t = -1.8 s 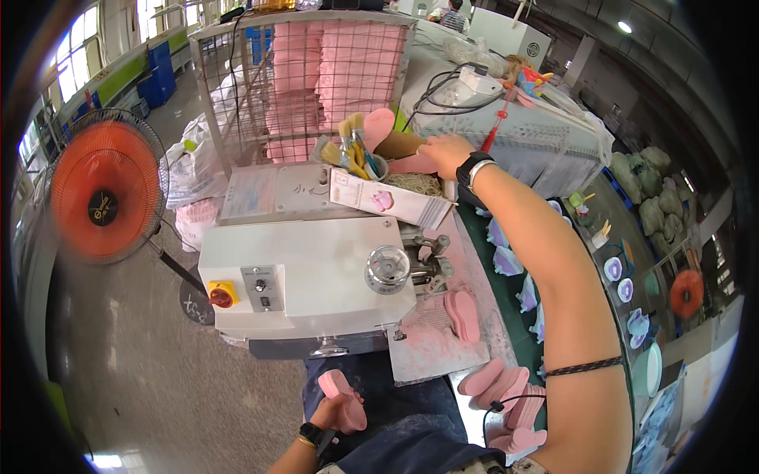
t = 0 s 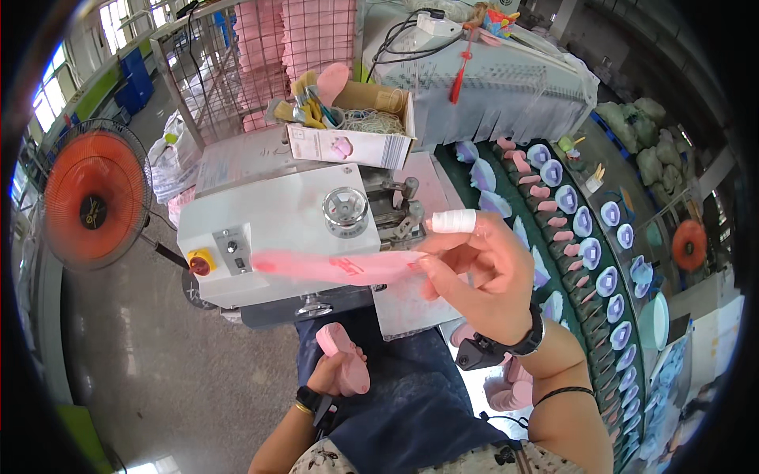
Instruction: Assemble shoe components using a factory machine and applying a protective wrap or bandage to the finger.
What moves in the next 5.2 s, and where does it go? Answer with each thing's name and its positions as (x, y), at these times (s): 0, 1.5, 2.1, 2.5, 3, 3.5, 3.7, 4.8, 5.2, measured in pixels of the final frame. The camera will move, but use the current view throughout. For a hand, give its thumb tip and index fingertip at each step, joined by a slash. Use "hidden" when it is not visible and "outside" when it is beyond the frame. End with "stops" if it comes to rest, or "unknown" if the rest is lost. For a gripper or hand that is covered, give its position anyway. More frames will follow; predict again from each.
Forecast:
single pink insole with red markings: (338, 267) (344, 111) (321, 115) stops
thick stack of pink insoles: (343, 358) (328, 360) (325, 365) (342, 358) (344, 366) (335, 364) (332, 365) (370, 353) (380, 358)
small stack of pink insoles: (448, 262) (448, 262) (448, 262) (448, 262) (444, 255) (439, 246) (439, 247) (410, 320) (417, 360)
left hand: (348, 356)/(353, 345) (334, 360)/(336, 351) (329, 363)/(334, 355) (345, 357)/(351, 347) (350, 365)/(355, 354) (340, 363)/(345, 354) (338, 364)/(343, 354) (374, 352)/(387, 337) (385, 374)/(387, 343)
right hand: (430, 265)/(434, 221) (347, 91)/(352, 85) (331, 100)/(338, 87) (479, 253)/(482, 245) (445, 266)/(464, 256) (433, 261)/(452, 237) (436, 261)/(450, 236) (421, 321)/(407, 294) (414, 354)/(406, 344)

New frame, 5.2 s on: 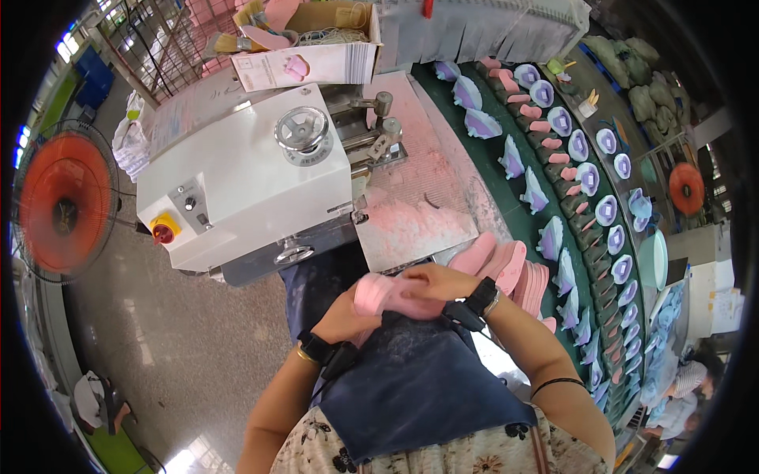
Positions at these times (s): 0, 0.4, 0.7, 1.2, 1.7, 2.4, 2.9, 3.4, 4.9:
thick stack of pink insoles: (371, 301) (332, 311) (326, 320) (328, 315) (328, 313) (340, 303) (356, 303) (370, 287) (343, 310)
small stack of pink insoles: (413, 299) (404, 219) (402, 221) (423, 223) (426, 219) (373, 288) (370, 301) hidden hidden
left hand: (379, 318)/(378, 283) (343, 316)/(346, 289) (338, 324)/(342, 304) (339, 317)/(342, 299) (335, 313)/(339, 296) (345, 291)/(354, 282) (359, 294)/(366, 281) (375, 296)/(371, 278) (366, 314)/(361, 299)
right hand: (408, 292)/(400, 281) (417, 227)/(417, 211) (412, 231)/(413, 215) (426, 232)/(438, 215) (424, 230)/(434, 220) (381, 286)/(374, 264) (377, 305)/(365, 280) (385, 293)/(375, 272) (337, 305)/(324, 268)

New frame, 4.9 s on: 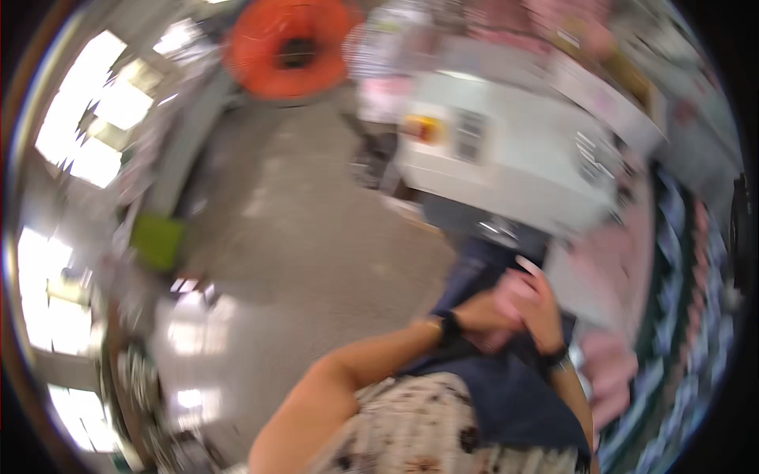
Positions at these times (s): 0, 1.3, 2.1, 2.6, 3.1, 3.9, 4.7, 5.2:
thick stack of pink insoles: (508, 306) (505, 319) (497, 326) (495, 326) (485, 333) (518, 294) (545, 302) (572, 330)
left hand: (515, 322)/(520, 309) (519, 332)/(517, 313) (502, 337)/(508, 320) (489, 347)/(499, 324) (504, 334)/(508, 323) (531, 285)/(536, 281) (552, 294)/(552, 294) (574, 295)/(575, 307)
right hand: (516, 297)/(525, 264) (515, 297)/(520, 278) (507, 298)/(508, 286) (507, 298)/(506, 288) (497, 300)/(502, 290) (527, 325)/(514, 319) (543, 327)/(540, 317) (570, 358)/(568, 343)

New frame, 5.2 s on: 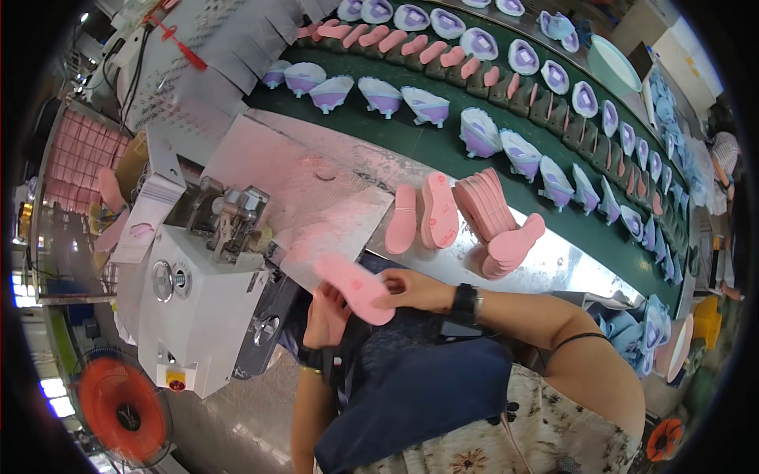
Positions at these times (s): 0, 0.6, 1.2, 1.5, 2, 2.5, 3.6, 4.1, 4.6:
thick stack of pink insoles: (353, 288) (395, 279) (383, 282) (385, 274) (385, 254) (364, 258) (380, 237) (364, 237) (349, 231)
plain pink insole: (401, 219) (408, 213) (365, 204) stops
left hand: (313, 288)/(337, 272) (405, 244)/(392, 234) (357, 226)/(354, 228) (330, 184)/(330, 182) (329, 213)/(324, 215) (302, 379)/(301, 377) (255, 375)/(258, 371) (330, 365)/(331, 360) (295, 356)/(295, 352)
right hand: (377, 303)/(370, 289) (428, 298)/(411, 277) (417, 298)/(402, 283) (421, 294)/(406, 278) (412, 269)/(402, 266) (394, 265)/(390, 260) (409, 228)/(407, 228) (390, 237)/(387, 232) (367, 233)/(374, 232)

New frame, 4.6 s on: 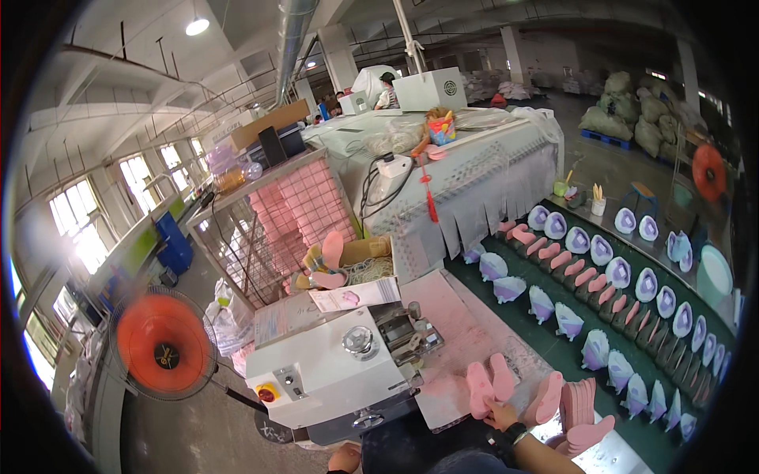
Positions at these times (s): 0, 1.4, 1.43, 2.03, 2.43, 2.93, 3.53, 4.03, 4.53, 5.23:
left hand: (360, 452)/(361, 450) (356, 469)/(354, 464) (357, 467)/(355, 462) (382, 440)/(382, 434) (487, 441)/(487, 440) (516, 439)/(516, 438) (521, 451)/(524, 445) (523, 449)/(525, 443) (525, 451)/(526, 446) (520, 456)/(529, 444)
right hand: (487, 398)/(490, 401) (467, 438)/(461, 439) (467, 437)/(460, 438) (478, 449)/(480, 453) (514, 447)/(515, 453) (527, 449)/(522, 447) (531, 454)/(527, 452) (535, 453)/(531, 450) (529, 457)/(517, 453) (536, 457)/(527, 454)

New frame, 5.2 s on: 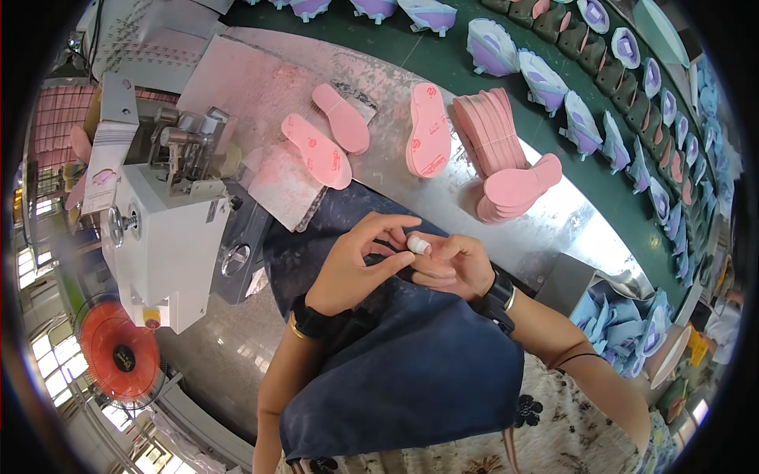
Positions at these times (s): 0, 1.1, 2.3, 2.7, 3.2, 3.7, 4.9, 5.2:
left hand: (409, 259)/(417, 233) (353, 226)/(363, 225) (246, 278)/(268, 292) (246, 284)/(254, 277) (238, 282)/(243, 280) (239, 279)/(232, 267) (220, 287)/(250, 286) (208, 293)/(248, 299)
right hand: (438, 253)/(420, 252) (414, 220)/(387, 213) (284, 252)/(260, 241) (273, 257)/(252, 241) (274, 257)/(251, 247) (276, 247)/(246, 242) (261, 259)/(241, 281) (267, 261)/(243, 250)

